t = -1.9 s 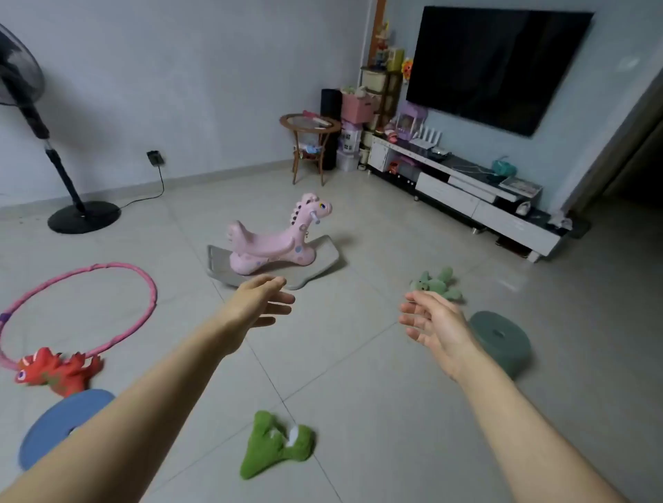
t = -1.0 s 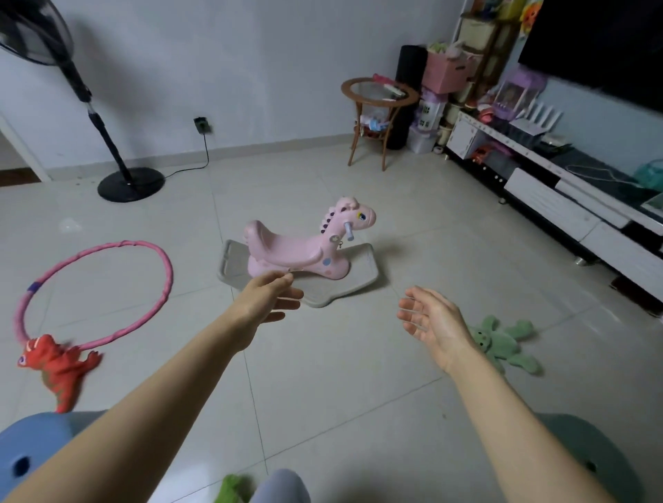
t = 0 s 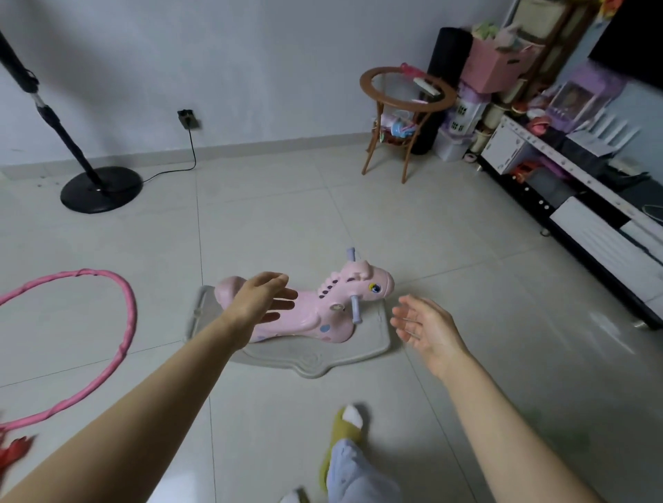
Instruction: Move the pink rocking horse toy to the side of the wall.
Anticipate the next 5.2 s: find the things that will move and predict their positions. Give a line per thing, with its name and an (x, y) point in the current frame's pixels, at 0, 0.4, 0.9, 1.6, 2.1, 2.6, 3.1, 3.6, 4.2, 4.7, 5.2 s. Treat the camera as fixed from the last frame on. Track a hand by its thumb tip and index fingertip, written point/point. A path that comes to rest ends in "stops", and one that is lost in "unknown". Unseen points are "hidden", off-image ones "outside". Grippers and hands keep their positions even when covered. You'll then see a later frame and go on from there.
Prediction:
pink rocking horse: (302, 313) (302, 313) (302, 313) (307, 311) (310, 314) (314, 299) (320, 226) (336, 183) (327, 155) (323, 133) (312, 124)
left hand: (284, 276)/(290, 279) (277, 223)/(280, 229) (267, 248)/(269, 250) (250, 285)/(236, 272) (249, 293)/(231, 280) (242, 271)/(222, 258) (244, 190)/(222, 178) (277, 144)/(255, 135) (282, 115)/(262, 110) (288, 91)/(270, 86) (279, 85)/(263, 82)
right hand: (401, 299)/(400, 301) (362, 236)/(360, 235) (343, 267)/(341, 269) (342, 296)/(354, 301) (355, 304)/(357, 308) (368, 281)/(369, 289) (382, 203)/(382, 208) (395, 147)/(397, 153) (375, 113)/(377, 121) (367, 93)/(368, 98) (348, 86)/(349, 85)

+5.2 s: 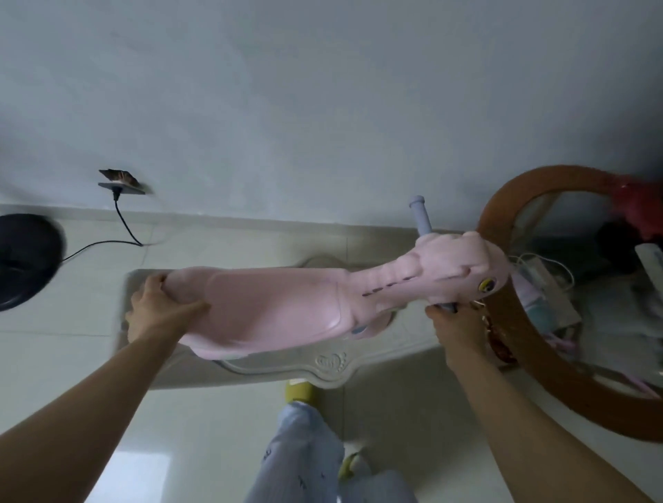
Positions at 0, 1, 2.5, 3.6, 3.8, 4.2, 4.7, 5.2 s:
pink rocking horse: (323, 307) (344, 272) (352, 269) (380, 269) (382, 269) (368, 269) stops
left hand: (208, 305)/(172, 276) (273, 248)/(252, 230) (287, 250)/(267, 226) (318, 248)/(296, 223) (319, 248)/(296, 225) (317, 239)/(297, 225) (310, 191)/(288, 179) (286, 166)/(266, 153)
right hand: (428, 308)/(430, 315) (410, 263)/(414, 269) (402, 242)/(415, 240) (440, 244)/(447, 246) (439, 244)/(446, 251) (429, 247)/(438, 251) (463, 220)/(476, 220) (459, 199)/(474, 202)

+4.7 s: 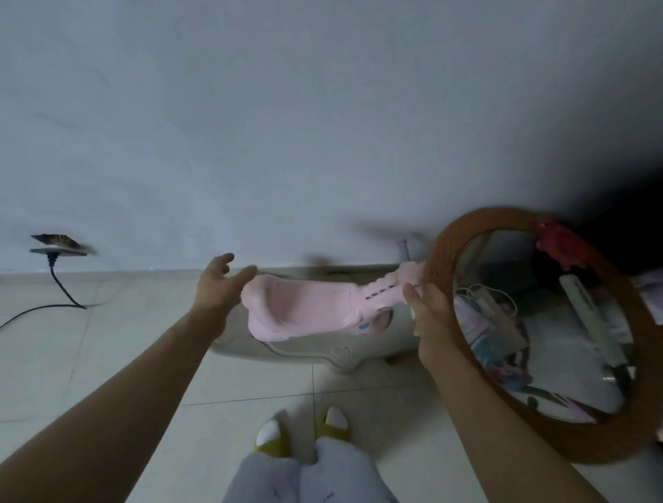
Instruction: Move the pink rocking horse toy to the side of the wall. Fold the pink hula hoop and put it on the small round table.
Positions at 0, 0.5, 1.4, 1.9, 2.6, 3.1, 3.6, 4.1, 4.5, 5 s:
left hand: (255, 267)/(233, 253) (223, 256)/(204, 239) (28, 420)/outside outside unknown
right hand: (405, 283)/(418, 278) (396, 271)/(412, 266) (226, 265)/(251, 236) (118, 412)/(142, 351) outside outside unknown

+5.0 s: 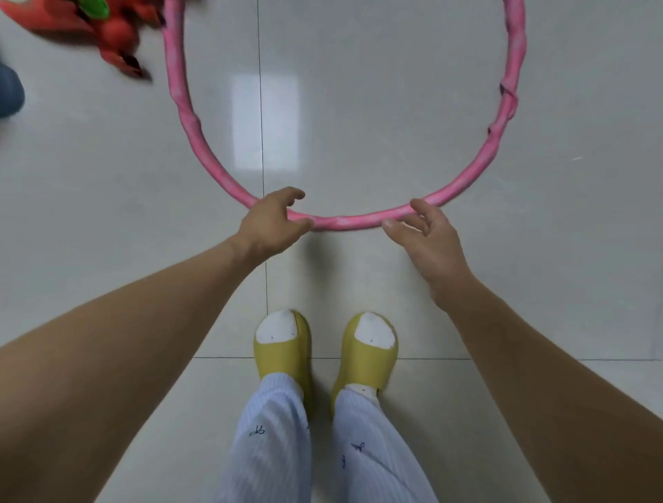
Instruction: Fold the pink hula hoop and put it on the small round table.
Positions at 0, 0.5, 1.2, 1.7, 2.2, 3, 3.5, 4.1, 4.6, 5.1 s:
pink hula hoop: (344, 67) (343, 112) (362, 23) hidden hidden hidden hidden hidden hidden hidden
left hand: (311, 218)/(303, 190) (307, 228)/(316, 210) (403, 286)/(350, 285) unknown
right hand: (384, 221)/(410, 199) (383, 235)/(398, 211) (505, 275)/(569, 181) unknown

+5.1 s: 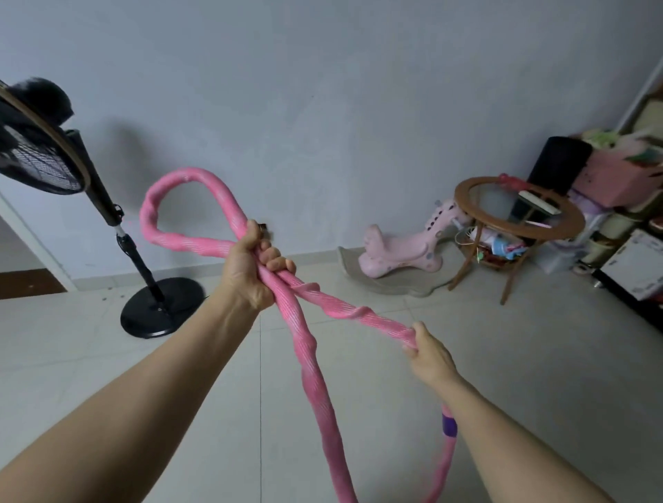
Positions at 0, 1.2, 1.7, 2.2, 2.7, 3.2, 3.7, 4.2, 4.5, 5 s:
pink hula hoop: (306, 322) (368, 333) (372, 309) (369, 309) (351, 309) (354, 301) (361, 310) (349, 280) (348, 308) (368, 343)
left hand: (255, 216)/(261, 247) (365, 271)/(358, 278) (385, 264)/(361, 270) (392, 248)/(382, 254) (380, 252)/(355, 255) (359, 253)/(345, 258) (390, 275)/(387, 293) (333, 195)/(345, 211) (314, 231)/(320, 239) (303, 286)/(299, 289)
right hand: (404, 343)/(409, 337) (398, 240)/(405, 239) (403, 239)/(413, 247) (413, 326)/(420, 327) (369, 291)/(390, 283) (428, 238)/(422, 255) (424, 211)/(403, 224) (401, 370)/(409, 371) (440, 354)/(449, 369) (429, 320)/(437, 312)

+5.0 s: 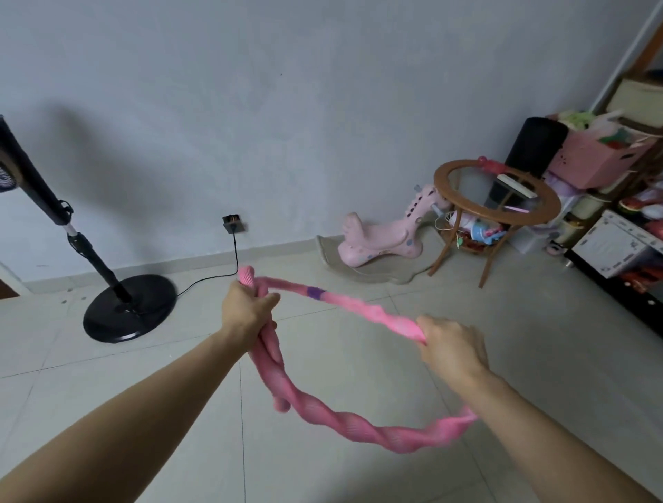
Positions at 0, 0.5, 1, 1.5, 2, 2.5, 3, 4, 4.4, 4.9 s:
pink hula hoop: (347, 363) (315, 371) (326, 355) (333, 365) (323, 321) (308, 315) (409, 292) (511, 217) (529, 196) (549, 181)
left hand: (273, 301)/(269, 305) (293, 308)/(286, 292) (334, 277)/(336, 272) (339, 308)/(336, 287) (337, 270)/(344, 275) (268, 287)/(261, 289) (368, 271)/(358, 254) (481, 195)/(475, 186) (506, 175)/(498, 169) (526, 168)/(513, 164)
right hand: (413, 334)/(420, 324) (322, 313)/(349, 321) (358, 267)/(371, 274) (361, 323)/(403, 286) (345, 328)/(322, 343) (376, 290)/(377, 298) (458, 284)/(475, 274) (549, 203)/(559, 205) (561, 188)/(569, 190) (572, 167)/(577, 169)

